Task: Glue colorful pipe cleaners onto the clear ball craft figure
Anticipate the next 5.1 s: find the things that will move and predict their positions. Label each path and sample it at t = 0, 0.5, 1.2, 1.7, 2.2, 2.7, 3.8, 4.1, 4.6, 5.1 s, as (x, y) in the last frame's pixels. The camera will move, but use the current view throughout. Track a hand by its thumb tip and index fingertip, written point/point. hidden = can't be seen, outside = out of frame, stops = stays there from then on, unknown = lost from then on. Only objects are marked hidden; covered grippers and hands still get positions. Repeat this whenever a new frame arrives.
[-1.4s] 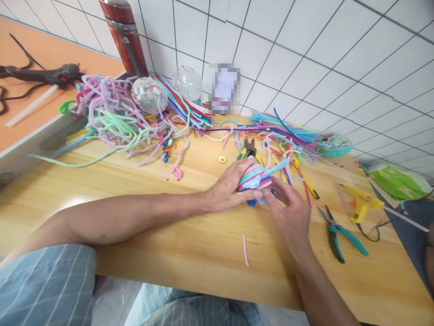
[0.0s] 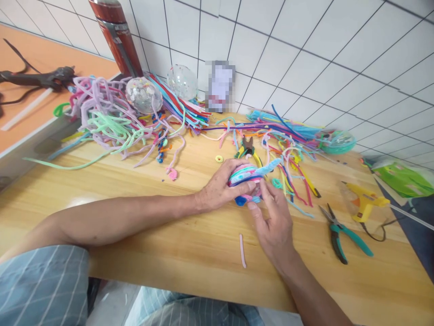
clear ball craft figure with blue ears: (245, 182) (246, 183) (244, 184) (243, 183) (243, 184) (246, 196) (246, 198) (248, 197) (251, 196) (253, 194)
left hand: (241, 187)/(238, 167) (239, 188)/(235, 167) (236, 186)/(232, 165) (238, 186)/(231, 164) (236, 184)/(230, 164) (236, 185)/(236, 172) (240, 186)/(238, 171) (240, 187)/(238, 171) (240, 186)/(240, 173) (242, 186)/(248, 181)
right hand: (238, 203)/(245, 179) (236, 205)/(250, 179) (240, 203)/(260, 178) (251, 198)/(256, 176) (252, 194)/(253, 179) (256, 194)/(255, 191) (254, 197)/(252, 200) (258, 199)/(253, 192) (254, 210)/(251, 188) (257, 205)/(253, 185)

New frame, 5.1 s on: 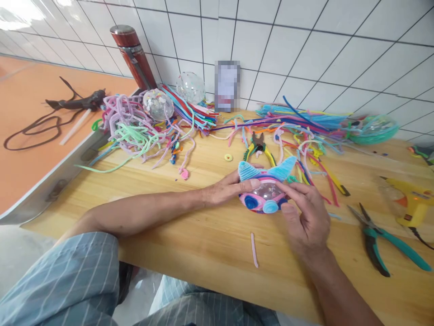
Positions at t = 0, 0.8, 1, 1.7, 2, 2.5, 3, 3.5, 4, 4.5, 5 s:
left hand: (250, 183)/(258, 178) (242, 172)/(251, 176) (243, 172)/(253, 179) (249, 181)/(259, 169) (250, 189)/(258, 174) (247, 191)/(256, 173) (246, 184)/(252, 162) (247, 185)/(255, 164) (245, 185)/(250, 164) (243, 179)/(244, 159) (247, 183)/(241, 160)
right hand: (269, 203)/(263, 182) (266, 212)/(284, 179) (269, 211)/(275, 183) (262, 200)/(266, 178) (264, 199)/(267, 180) (261, 201)/(265, 181) (252, 204)/(260, 178) (254, 204)/(261, 178) (252, 206)/(260, 177) (248, 206)/(260, 173) (265, 199)/(270, 172)

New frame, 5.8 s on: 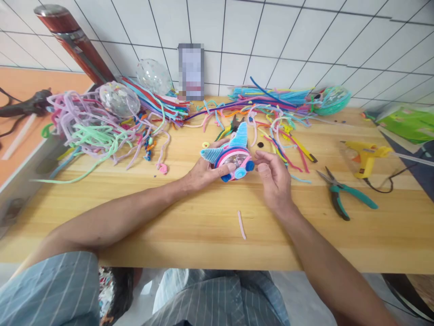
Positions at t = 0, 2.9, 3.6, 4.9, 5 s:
left hand: (225, 168)/(220, 139) (200, 144)/(212, 142) (231, 176)/(218, 140) (224, 167)/(223, 144) (225, 167)/(223, 144)
right hand: (247, 164)/(242, 155) (275, 151)/(275, 151) (270, 155)/(270, 155) (274, 149)/(274, 152) (279, 145)/(277, 150)

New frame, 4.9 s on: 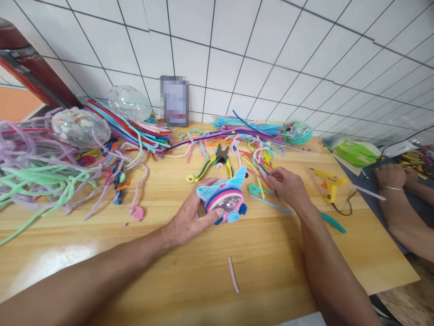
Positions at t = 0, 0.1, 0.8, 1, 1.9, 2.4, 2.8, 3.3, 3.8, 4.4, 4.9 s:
hot pink pipe cleaner: hidden hidden (287, 174) (297, 173) (271, 186) (272, 180) hidden hidden hidden hidden hidden
dark blue pipe cleaner: (261, 177) (261, 177) (261, 177) (261, 177) (261, 177) (261, 177) (261, 177) (263, 179) (242, 193) (231, 196) (241, 194)
left hand: (212, 210)/(209, 180) (213, 211)/(209, 180) (212, 210)/(210, 181) (212, 211)/(209, 182) (220, 222)/(212, 184) (214, 216)/(209, 183) (213, 213)/(210, 182) (216, 216)/(211, 183) (219, 220)/(215, 186) (208, 207)/(216, 186) (206, 205)/(213, 185)
right hand: (255, 178)/(255, 179) (259, 174)/(257, 178) (272, 162)/(270, 164) (276, 162)/(275, 161) (263, 187)/(266, 176) (276, 170)/(277, 166) (264, 170)/(266, 168) (263, 181)/(261, 180) (242, 193)/(237, 194) (238, 196)/(232, 197) (235, 194)/(231, 194)

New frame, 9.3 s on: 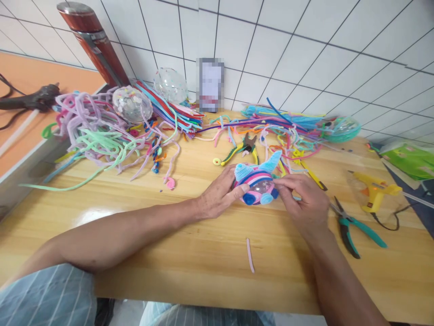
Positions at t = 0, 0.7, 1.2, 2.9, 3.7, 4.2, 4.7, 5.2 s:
dark blue pipe cleaner: (260, 181) (260, 182) (268, 183) (295, 180) stops
yellow hot glue gun: (378, 189) (378, 189) (378, 189) (401, 178) (321, 209) (313, 208) stops
right hand: (265, 185)/(257, 184) (266, 188)/(255, 186) (264, 184)/(259, 184) (345, 179)/(349, 183) (291, 216)/(290, 212) (287, 215)/(285, 209) (286, 216)/(284, 210) (287, 216)/(282, 210)

